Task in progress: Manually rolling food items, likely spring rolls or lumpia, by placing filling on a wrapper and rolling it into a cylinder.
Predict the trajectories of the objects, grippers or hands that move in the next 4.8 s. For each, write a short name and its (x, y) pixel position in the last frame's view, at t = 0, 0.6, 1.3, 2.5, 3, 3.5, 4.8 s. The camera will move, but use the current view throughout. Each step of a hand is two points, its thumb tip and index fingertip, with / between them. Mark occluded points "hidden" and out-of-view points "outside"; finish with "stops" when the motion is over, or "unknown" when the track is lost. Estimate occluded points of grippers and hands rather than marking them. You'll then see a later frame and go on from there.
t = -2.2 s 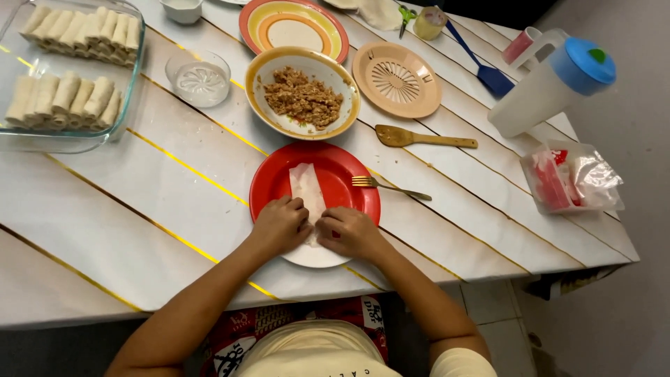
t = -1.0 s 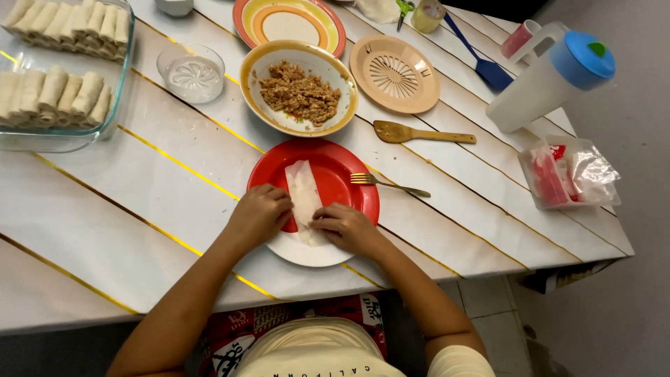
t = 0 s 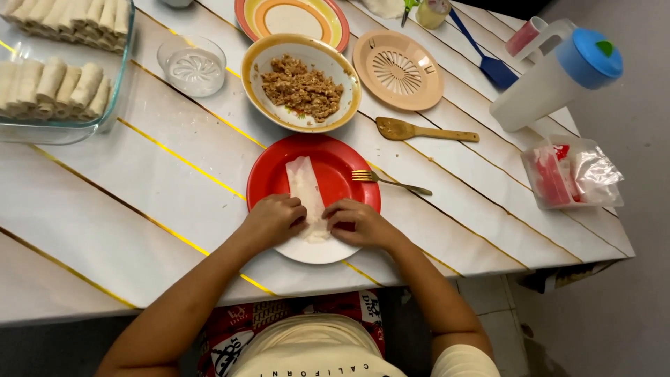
right hand: (330, 231)/(328, 231) (333, 231)/(322, 229) (323, 231)/(321, 230) (321, 219)/(318, 216) (324, 216)/(320, 211) (321, 212)/(318, 204) (334, 208)/(325, 197)

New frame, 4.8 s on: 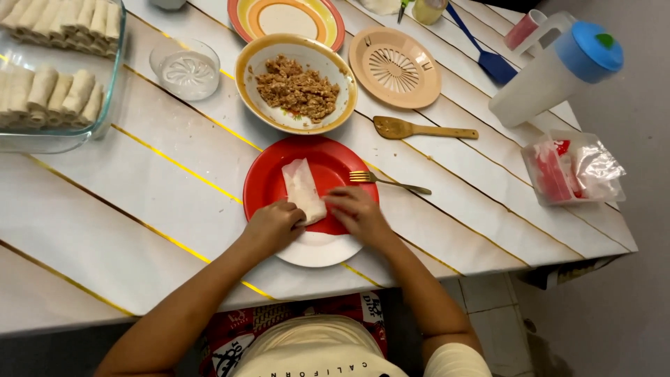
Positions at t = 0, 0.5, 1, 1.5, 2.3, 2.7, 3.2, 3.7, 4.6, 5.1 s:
left hand: (300, 230)/(299, 223) (301, 229)/(300, 222) (300, 228)/(299, 223) (301, 225)/(299, 223) (281, 215)/(290, 207) (286, 214)/(295, 211) (293, 210)/(296, 213) (293, 208)/(296, 210) (299, 215)/(287, 215) (296, 216)/(294, 213)
right hand: (332, 209)/(323, 199) (325, 209)/(318, 202) (322, 211)/(318, 199) (317, 219)/(315, 213) stops

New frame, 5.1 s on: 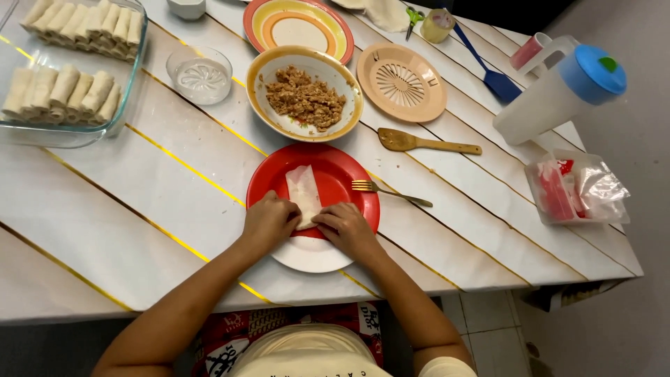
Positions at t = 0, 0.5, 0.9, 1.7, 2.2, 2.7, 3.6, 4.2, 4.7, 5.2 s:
right hand: (318, 226)/(314, 221) (318, 226)/(314, 220) (323, 216)/(323, 210) (318, 214)/(314, 203) (329, 205)/(328, 201) (324, 215)/(325, 211) (318, 212)/(317, 206) (322, 209)/(317, 201) (318, 213)/(314, 208) (311, 224)/(311, 221)

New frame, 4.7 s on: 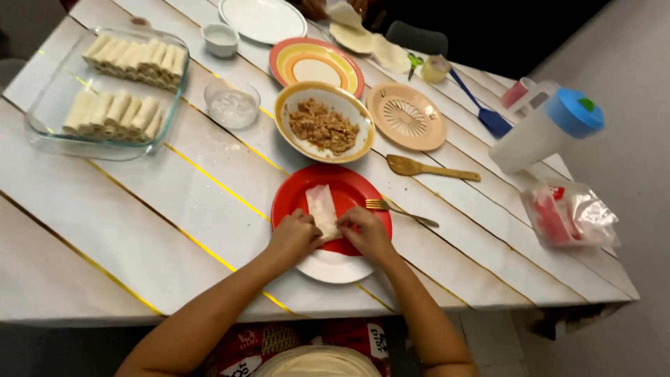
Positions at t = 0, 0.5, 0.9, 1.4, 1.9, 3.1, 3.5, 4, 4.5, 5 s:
left hand: (320, 244)/(318, 239) (321, 248)/(318, 242) (323, 247)/(325, 221) (320, 242)/(317, 238) (319, 242)/(318, 238) (321, 239)/(319, 235) (322, 238)/(318, 234) (322, 239)/(318, 232) (322, 239)/(326, 229) (323, 238)/(322, 235)

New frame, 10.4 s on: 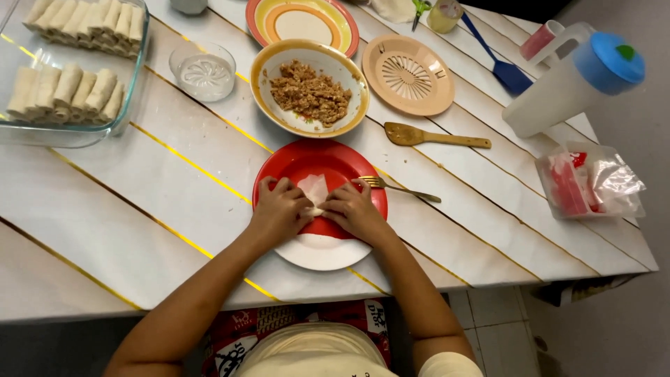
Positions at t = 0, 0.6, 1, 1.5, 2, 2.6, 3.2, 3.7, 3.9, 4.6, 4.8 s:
right hand: (322, 214)/(323, 210) (319, 213)/(319, 209) (320, 212)/(319, 206) (318, 214)/(320, 209) (319, 212)/(319, 207) (319, 211)/(318, 207) (319, 210)/(319, 206) (335, 207)/(325, 201) (331, 211)/(322, 203) (321, 210)/(321, 196) (320, 209)/(322, 203)

